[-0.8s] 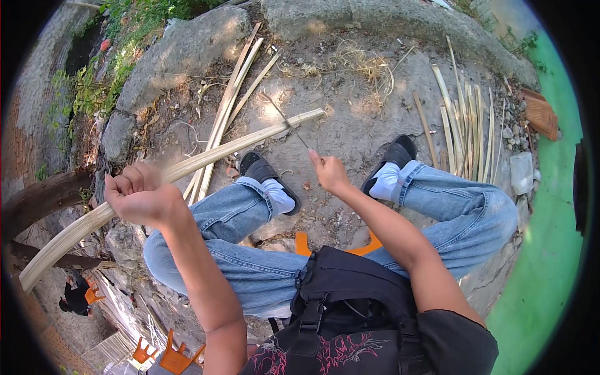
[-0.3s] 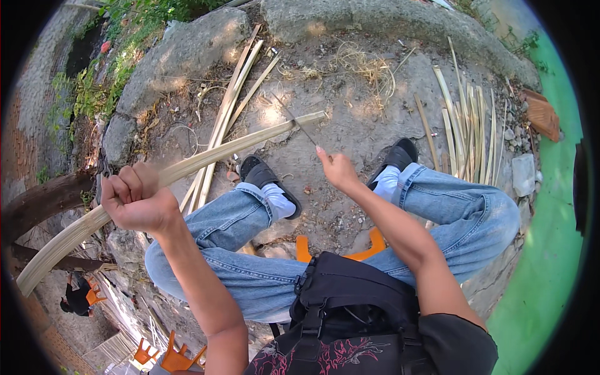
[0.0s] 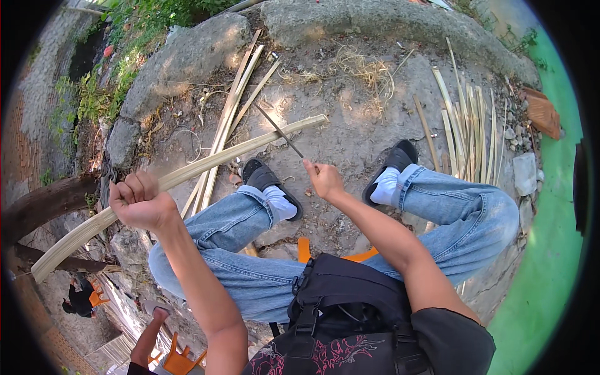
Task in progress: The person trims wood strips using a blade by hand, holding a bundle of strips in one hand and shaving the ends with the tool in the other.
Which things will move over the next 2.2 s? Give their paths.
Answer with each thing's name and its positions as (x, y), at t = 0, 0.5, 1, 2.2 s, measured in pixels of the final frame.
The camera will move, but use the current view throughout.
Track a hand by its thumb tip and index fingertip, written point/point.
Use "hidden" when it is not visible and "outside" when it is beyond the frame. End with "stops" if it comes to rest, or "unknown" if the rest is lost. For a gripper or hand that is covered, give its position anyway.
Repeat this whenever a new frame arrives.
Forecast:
long dark-bladed knife: (285, 138) (247, 141) (252, 143) (264, 136)
right hand: (305, 160)/(316, 175) (278, 164)/(296, 184) (282, 160)/(304, 182) (305, 150)/(322, 171)

